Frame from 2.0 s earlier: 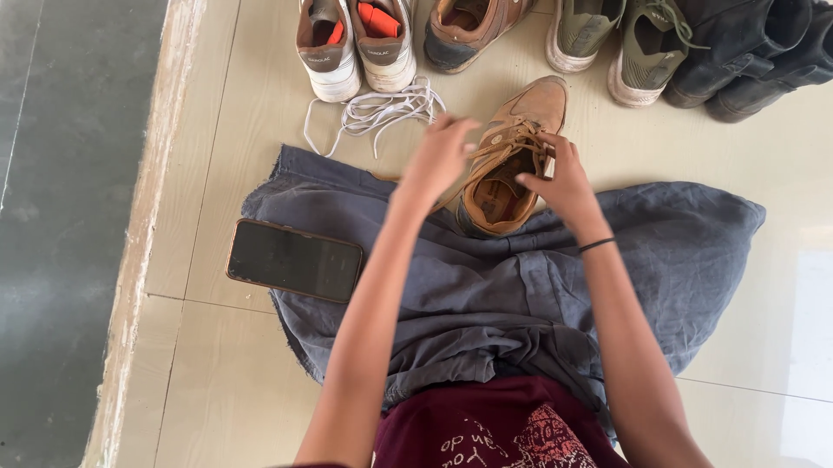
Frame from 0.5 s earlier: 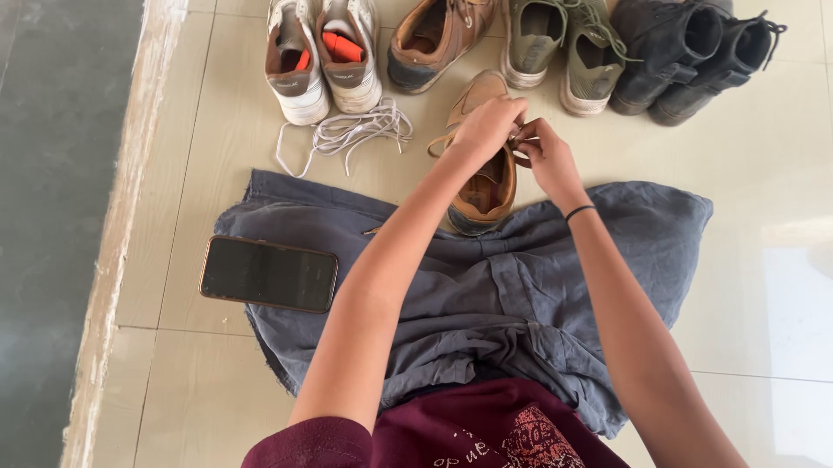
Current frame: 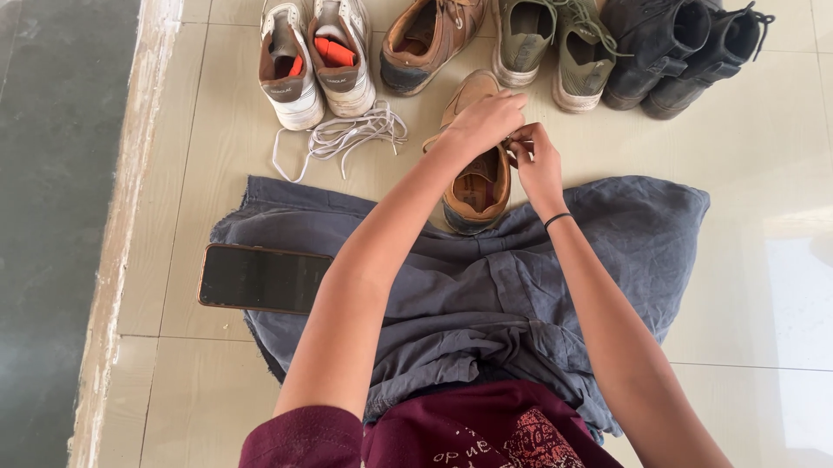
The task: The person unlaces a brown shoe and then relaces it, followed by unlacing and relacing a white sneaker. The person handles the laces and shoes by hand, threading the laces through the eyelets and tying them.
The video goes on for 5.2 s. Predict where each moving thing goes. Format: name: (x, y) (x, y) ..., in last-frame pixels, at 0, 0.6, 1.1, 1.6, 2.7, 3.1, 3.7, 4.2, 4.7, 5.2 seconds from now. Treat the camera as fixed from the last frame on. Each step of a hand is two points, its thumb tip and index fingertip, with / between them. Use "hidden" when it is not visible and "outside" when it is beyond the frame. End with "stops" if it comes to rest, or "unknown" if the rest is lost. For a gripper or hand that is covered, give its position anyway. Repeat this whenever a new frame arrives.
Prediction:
brown shoelace: (512, 143) (507, 143) (515, 145) (510, 144) (520, 154) (563, 131) (543, 144) (534, 145) (524, 157) (531, 134)
left hand: (504, 123)/(505, 124) (511, 130)/(528, 120) (510, 139)/(524, 102) (512, 140)/(508, 138) (518, 148)/(518, 152) (513, 142)/(514, 145) (477, 134)/(474, 134) (465, 136)/(459, 140) (508, 107)/(515, 90) (537, 113)/(530, 106)
right hand: (515, 144)/(518, 137) (516, 142)/(513, 145) (522, 147)/(519, 151) (514, 145)/(515, 154) (529, 154)/(529, 160) (646, 121)/(654, 117) (714, 101)/(704, 110) (737, 94)/(744, 96) (573, 78)/(577, 69) (555, 74)/(546, 76)

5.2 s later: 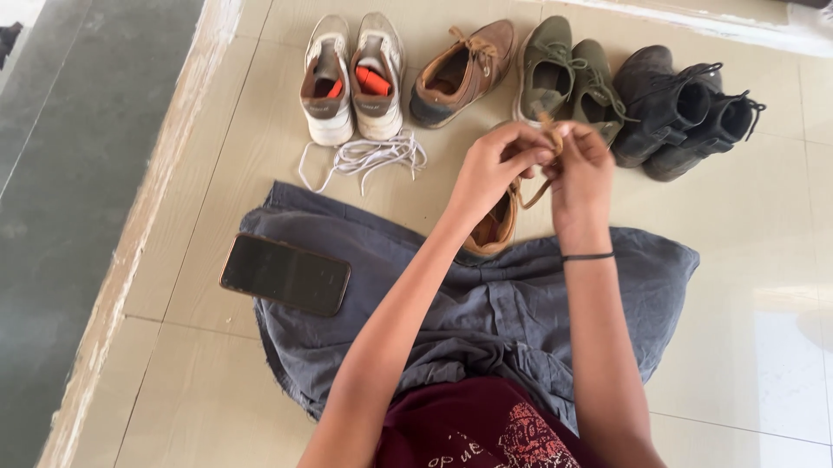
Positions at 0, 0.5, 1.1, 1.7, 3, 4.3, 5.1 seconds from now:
brown shoelace: (541, 175) (529, 153) (504, 168) (500, 182) (507, 166) (511, 156) (513, 185)
left hand: (550, 157)/(544, 151) (520, 151)/(498, 154) (512, 147)/(495, 149) (365, 135)/(367, 145) (457, 168)/(460, 166) (508, 162)/(502, 161) (511, 172)/(506, 168)
right hand: (566, 128)/(559, 129) (536, 147)/(541, 130) (506, 176)/(517, 165) (631, 205)/(615, 209) (553, 181)/(543, 196) (514, 171)/(511, 167) (520, 189)/(524, 180)

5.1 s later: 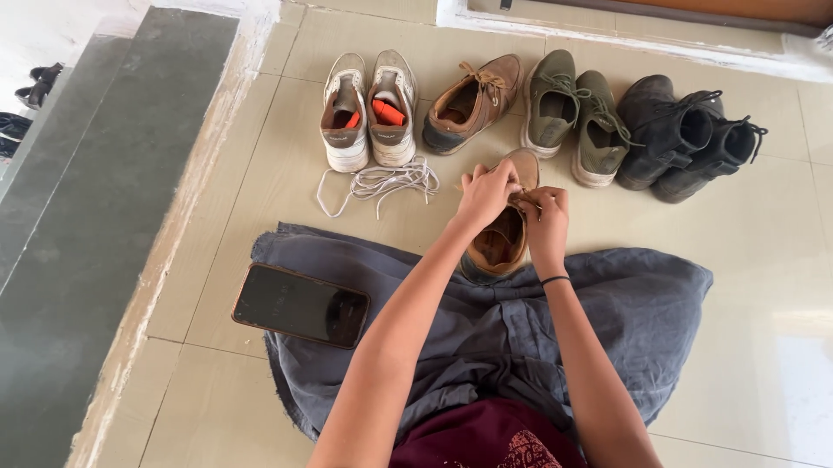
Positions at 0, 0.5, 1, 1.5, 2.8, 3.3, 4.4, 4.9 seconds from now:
brown leather shoe: (501, 221) (501, 221) (501, 221) (491, 216) (484, 97) (500, 85) (440, 89) (444, 93)
brown leather shoe: (471, 104) (471, 104) (471, 104) (471, 104) (429, 80) (441, 81) (494, 99) (494, 99)
brown shoelace: (515, 196) (522, 198) (505, 204) (445, 81) stops
left hand: (515, 187)/(511, 183) (513, 184)/(512, 184) (486, 204)/(477, 193) (466, 218)/(463, 210) (448, 134)/(447, 131) (455, 127)/(459, 130) (442, 155)/(455, 122) (449, 157)/(452, 138)
right hand: (524, 202)/(528, 194) (538, 201)/(543, 198) (546, 226)/(551, 223) (503, 245)/(510, 244) (512, 119)/(513, 110) (530, 81)/(536, 77) (513, 89)/(524, 79) (557, 145)/(555, 131)

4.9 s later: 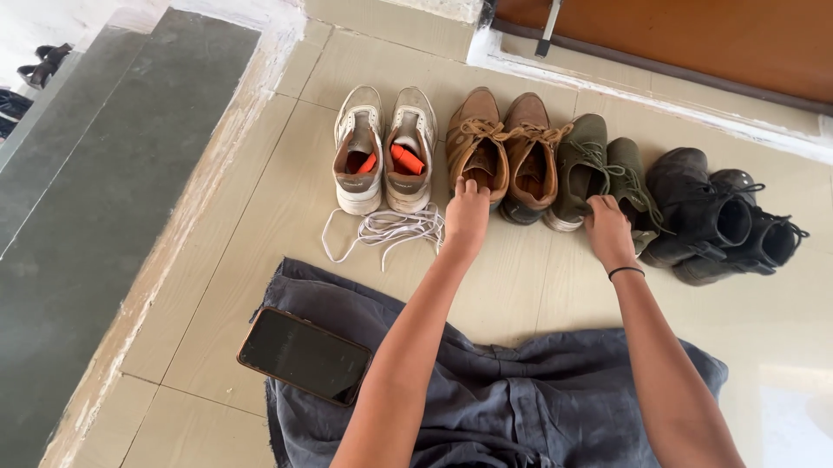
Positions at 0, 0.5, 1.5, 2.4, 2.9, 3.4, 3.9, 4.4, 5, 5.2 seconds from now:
brown leather shoe: (476, 149) (474, 149) (481, 169) stops
olive green sneaker: (630, 192) (618, 200) (632, 210) stops
white sneaker with orange insole: (409, 149) (409, 149) (409, 149) (530, 294) (520, 311) (521, 304) (532, 321) stops
white shoelace: (401, 226) (401, 226) (401, 226) (401, 226) (404, 226) (412, 227) (532, 192) (401, 170) (640, 249) (658, 249)
left hand: (472, 215)/(477, 195) (470, 210)/(473, 194) (435, 177)/(432, 158) (449, 312)/(466, 292) (418, 248)/(412, 227) (419, 250)/(416, 234) (290, 133)/(306, 132) unknown
right hand: (589, 218)/(588, 203) (612, 233)/(621, 226) (476, 307)/(514, 261) (571, 293)/(568, 280) (498, 328)/(539, 274) (503, 305)/(543, 260) (551, 217)/(538, 225) (707, 247)/(696, 254) (723, 293)/(737, 241) (702, 265)/(747, 220)

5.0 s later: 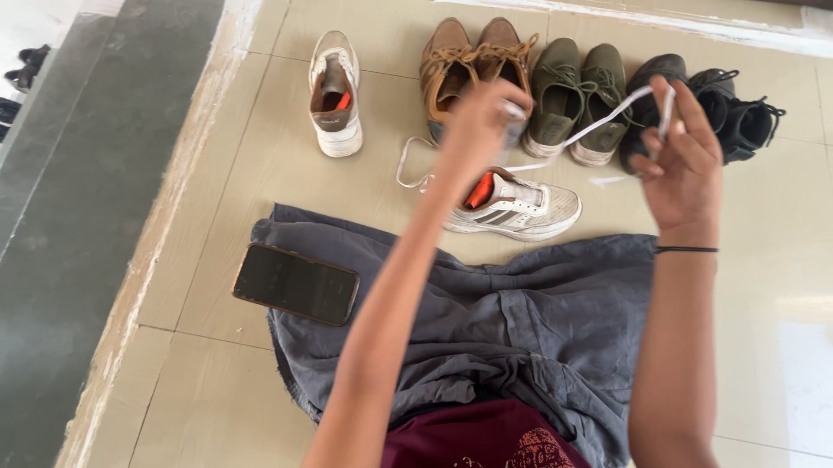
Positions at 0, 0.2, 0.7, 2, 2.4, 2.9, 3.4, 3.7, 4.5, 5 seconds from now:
white shoelace: (601, 124) (619, 120) (594, 170) (609, 175) (596, 174) (580, 161) (580, 164) (580, 163) (579, 160) (536, 161)
left hand: (507, 119)/(525, 107) (608, 172)/(605, 162) (560, 152)/(556, 166) (568, 200)/(557, 190) (552, 197)/(546, 189) (518, 118)/(513, 101) (525, 180)/(524, 179) (525, 175)/(525, 180) (529, 174)/(528, 174) (528, 130)/(525, 124)
right hand: (672, 134)/(680, 86) (649, 111)/(685, 62) (711, 141)/(728, 123) (575, 178)/(570, 175) (549, 206)/(556, 196) (562, 195)/(553, 198) (536, 197)/(540, 194) (536, 189)/(539, 191) (533, 185)/(536, 186) (515, 196)/(550, 180)

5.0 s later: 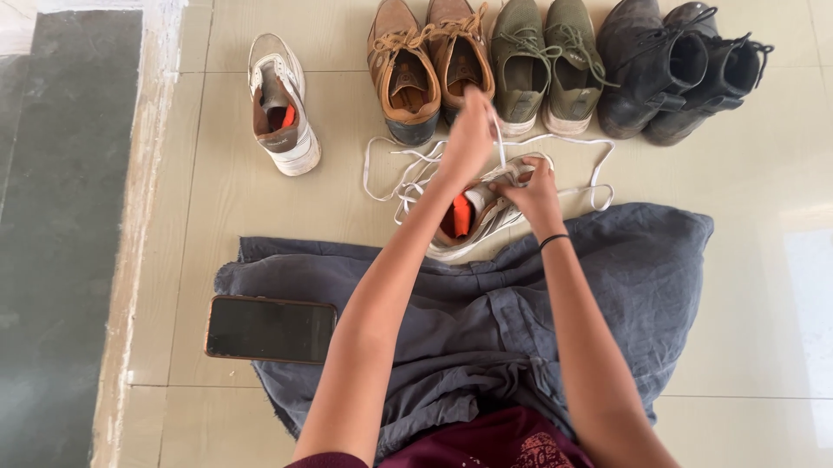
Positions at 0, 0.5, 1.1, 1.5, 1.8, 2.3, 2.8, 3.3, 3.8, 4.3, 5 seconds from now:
white sneaker with orange insole: (487, 209) (482, 210) (476, 213) (476, 213) (476, 213) (467, 202) (441, 207) (436, 211) (447, 209) (437, 205) (432, 206)
white shoelace: (505, 149) (491, 158) (477, 167) (496, 174) (536, 164) (594, 139) (597, 185) (523, 191) (517, 205) (511, 216) (510, 219)
right hand: (489, 188)/(527, 161) (515, 177)/(512, 156) (512, 217)/(525, 190) (570, 203)/(576, 182) (591, 155)/(590, 148) (746, 118)/(741, 99) (722, 179)/(719, 189) (551, 142)/(541, 161) (494, 190)/(489, 179) (477, 187)/(473, 181) (481, 184)/(464, 186)

